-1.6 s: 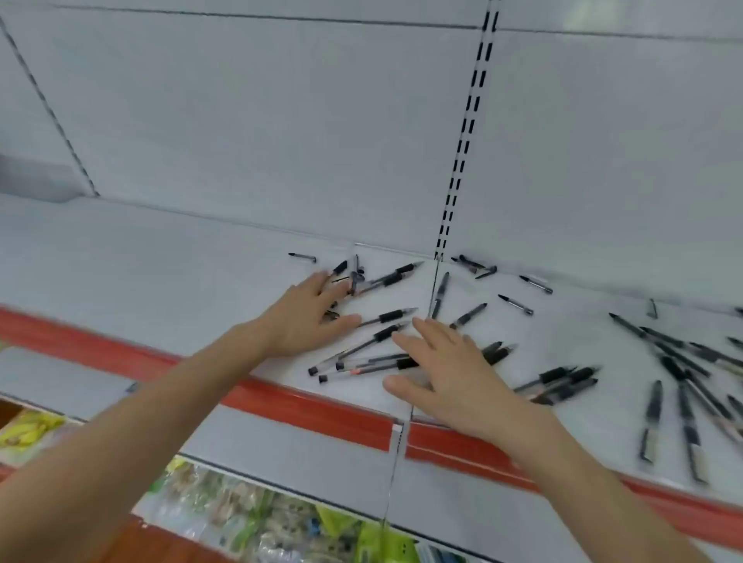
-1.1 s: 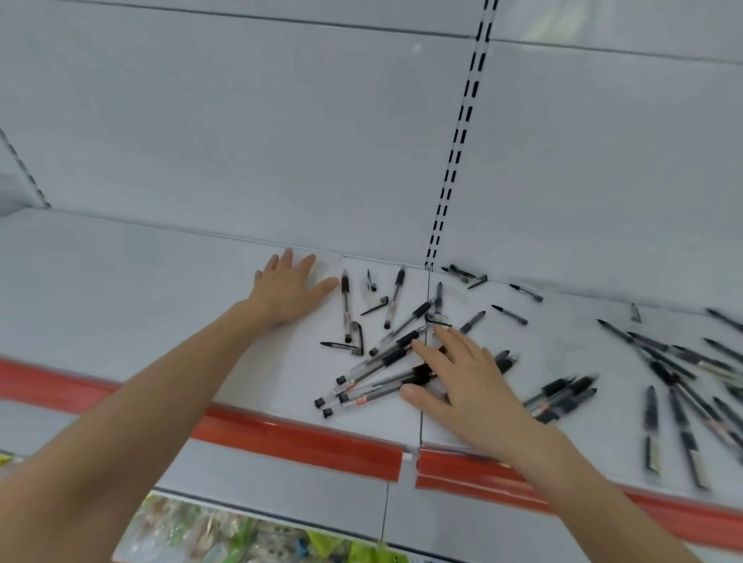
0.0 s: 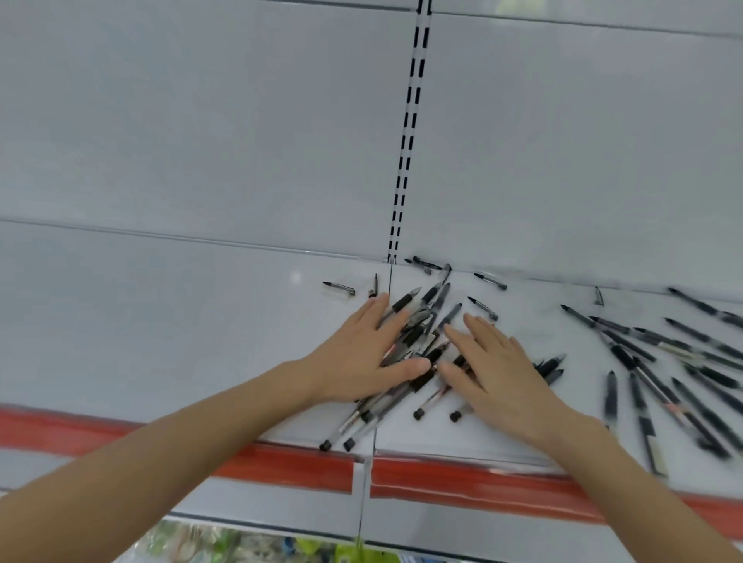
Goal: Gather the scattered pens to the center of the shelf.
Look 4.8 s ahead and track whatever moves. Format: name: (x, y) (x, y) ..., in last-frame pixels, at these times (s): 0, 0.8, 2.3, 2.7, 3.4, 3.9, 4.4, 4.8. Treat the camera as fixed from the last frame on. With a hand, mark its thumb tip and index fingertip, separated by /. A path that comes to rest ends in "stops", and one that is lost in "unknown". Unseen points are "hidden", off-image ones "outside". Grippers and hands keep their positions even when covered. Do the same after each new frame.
pile of black pens and caps: (420, 354) (459, 355) (513, 364) (510, 359) (526, 360) (547, 369) (565, 346) (603, 336)
left hand: (428, 364)/(415, 299) (408, 310)/(378, 270) (510, 384)/(475, 311) (423, 276)/(393, 252) (489, 298)/(464, 266) (514, 398)/(511, 311) (575, 366)/(555, 304) (628, 427)/(595, 336)
right hand: (435, 358)/(440, 317) (492, 374)/(487, 322) (536, 384)/(531, 327) (531, 372)/(524, 319) (585, 380)/(590, 332) (599, 401)/(620, 341) (590, 348)/(605, 321) (643, 394)/(625, 335)

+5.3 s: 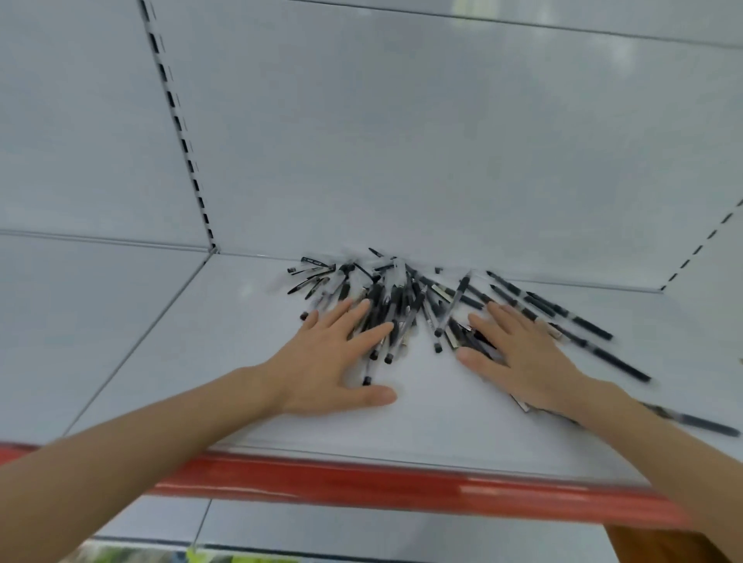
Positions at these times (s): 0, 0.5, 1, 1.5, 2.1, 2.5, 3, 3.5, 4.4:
pile of black pens and caps: (397, 304) (394, 308) (395, 313) (414, 315) (430, 323) (435, 322) (431, 324) (430, 326) (431, 332)
left hand: (395, 398)/(394, 316) (358, 272)/(337, 247) (383, 287)/(367, 260) (409, 306)/(381, 271) (422, 311)/(402, 273) (420, 312)/(401, 277) (419, 311)/(401, 278) (410, 309)/(385, 268) (418, 397)/(415, 307)
right hand: (458, 349)/(466, 309) (435, 318)/(448, 291) (423, 312)/(433, 279) (457, 338)/(473, 308) (509, 350)/(526, 329) (550, 364)/(571, 347) (533, 303)/(550, 307) (487, 317)/(496, 301) (458, 399)/(471, 320)

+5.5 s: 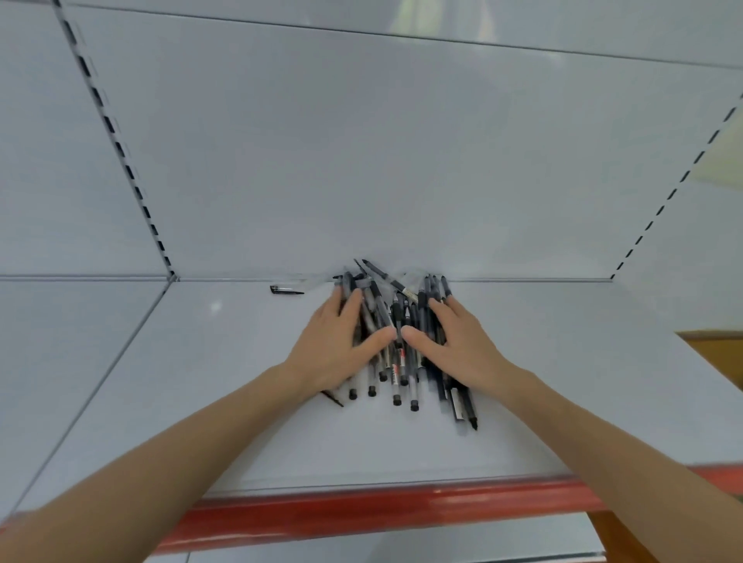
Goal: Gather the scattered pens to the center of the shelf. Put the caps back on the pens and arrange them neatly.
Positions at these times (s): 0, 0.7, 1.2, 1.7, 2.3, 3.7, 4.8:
pile of black pens and caps: (397, 337) (400, 333) (396, 334) (407, 331) (420, 327) (406, 329) (406, 329)
clear pen cap with black clip: hidden hidden hidden hidden hidden (353, 391) (344, 279)
left hand: (395, 329)/(360, 284) (325, 281)/(311, 276) (355, 272)/(340, 279) (393, 375)/(362, 299) (428, 410)/(397, 306) (356, 385)/(354, 381) (331, 268)/(348, 262)
right hand: (403, 328)/(429, 294) (418, 301)/(439, 280) (416, 296)/(422, 282) (440, 399)/(426, 315) (475, 446)/(428, 337) (440, 316)/(431, 311) (436, 272)/(441, 285)

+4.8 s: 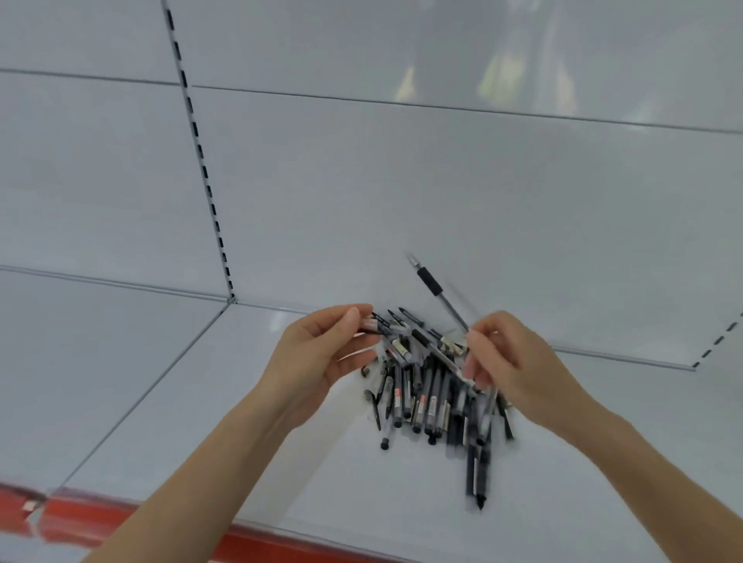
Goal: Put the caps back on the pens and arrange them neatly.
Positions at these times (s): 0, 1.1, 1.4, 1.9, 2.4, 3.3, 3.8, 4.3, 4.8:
clear pen with black grip: (450, 309) (440, 352) (425, 357) (267, 425) hidden hidden hidden hidden (244, 474)
clear pen with black grip: hidden hidden hidden (425, 348) (456, 357) (456, 374) (407, 388) stops
clear pen cap with black clip: (369, 326) (395, 302) (383, 309) (296, 383) hidden hidden hidden hidden hidden
clear pen cap with black clip: hidden hidden hidden (373, 406) (373, 406) (360, 419) (363, 323) (383, 329) (384, 343)
left hand: (359, 314)/(375, 311) (402, 295)/(396, 293) (387, 300)/(383, 298) (314, 345)/(315, 345) (351, 351)/(349, 351) (371, 399)/(363, 386) (356, 312)/(350, 312) (388, 323)/(384, 320) (384, 333)/(378, 329)
right hand: (465, 332)/(467, 347) (466, 385)/(454, 396) (430, 372)/(436, 401) (426, 339)/(435, 338) (451, 336)/(452, 343) (458, 368)/(458, 377) (417, 392)/(413, 393) (419, 381)/(421, 405) (408, 378)/(414, 406)

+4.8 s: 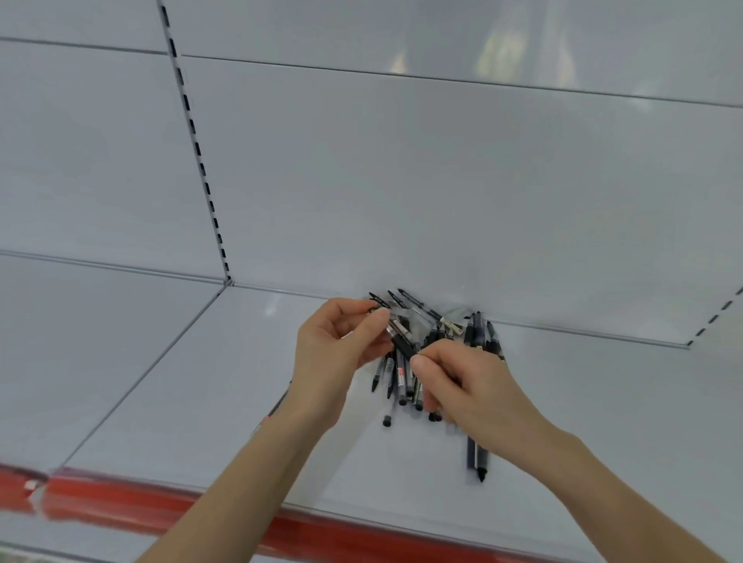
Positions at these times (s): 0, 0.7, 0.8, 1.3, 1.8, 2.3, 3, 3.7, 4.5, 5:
clear pen with black grip: (414, 355) (276, 419) (309, 434) stops
dark gel pen with pale end: hidden (407, 328) (413, 329) (469, 323) (449, 322) (436, 333) (430, 333) (350, 363) (259, 398) (259, 398)
clear pen with black grip: hidden hidden hidden hidden hidden hidden hidden (393, 337) (473, 349) (429, 360)
clear pen cap with black clip: (387, 322) (317, 351) (321, 354) (341, 369) stops
translucent pen cap: hidden hidden hidden (364, 319) (354, 289) (367, 290) (384, 294) (337, 328) (298, 356) (298, 356)
clear pen cap with black clip: hidden hidden hidden hidden hidden hidden hidden hidden (385, 385) (372, 309)
left hand: (386, 312)/(380, 308) (325, 339)/(325, 332) (329, 337)/(328, 328) (367, 321)/(360, 324) (358, 287)/(358, 278) (366, 281)/(365, 273) (381, 285)/(376, 281) (310, 326)/(315, 318) (407, 360)/(397, 359) (362, 283)/(363, 291)
right hand: (411, 356)/(416, 384) (395, 323)/(413, 336) (409, 323)/(421, 338) (476, 341)/(474, 339) (452, 336)/(444, 344) (437, 346)/(432, 351) (435, 340)/(432, 364) (380, 334)/(396, 340) (474, 352)/(468, 346) (427, 373)/(421, 381)

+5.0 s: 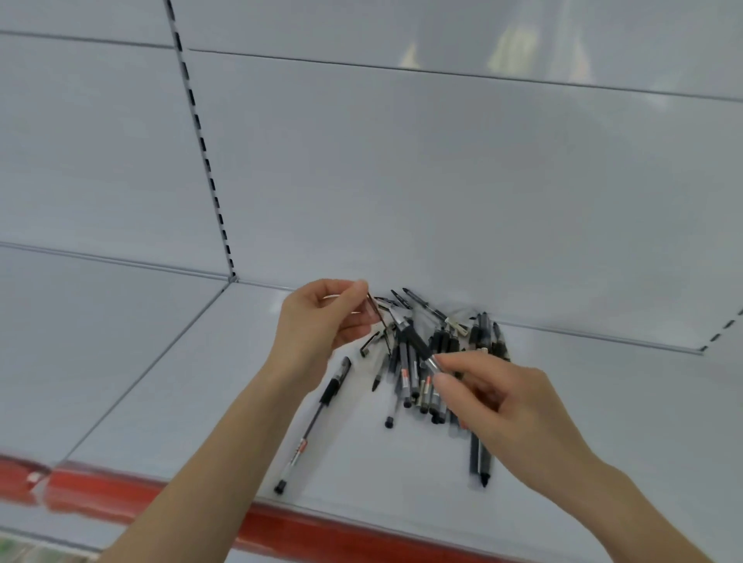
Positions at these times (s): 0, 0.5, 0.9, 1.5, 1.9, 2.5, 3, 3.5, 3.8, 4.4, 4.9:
clear pen with black grip: (432, 362) (418, 361) (410, 346) (288, 411) hidden hidden hidden hidden hidden (290, 421) hidden
clear pen with black grip: hidden hidden hidden (413, 355) (429, 354) (490, 345) (453, 360) (449, 346) (430, 338) (315, 398) (352, 421)
clear pen with black grip: hidden hidden hidden hidden hidden hidden hidden hidden hidden (419, 362) (464, 347)
clear pen cap with black clip: (375, 309) (385, 311) (382, 294) (317, 335) hidden hidden hidden hidden hidden (335, 363) hidden
clear pen cap with black clip: hidden hidden hidden hidden hidden (395, 331) (391, 301) (411, 291) (394, 285) (318, 332) (345, 334)
left hand: (365, 282)/(366, 290) (380, 289)/(380, 295) (380, 284)/(381, 279) (323, 325)/(328, 316) (362, 325)/(361, 324) (399, 330)/(394, 323) (388, 276)/(382, 269) (417, 290)/(414, 277) (401, 284)/(396, 271) (330, 321)/(327, 315) (403, 365)/(388, 363)
right hand: (429, 375)/(423, 383) (413, 377)/(406, 383) (407, 355)/(399, 365) (396, 363)/(426, 365) (433, 364)/(458, 378) (480, 343)/(475, 348) (452, 376)/(445, 358) (446, 354)/(438, 358) (429, 346)/(421, 350) (405, 366)/(436, 369) (459, 359)/(462, 353)

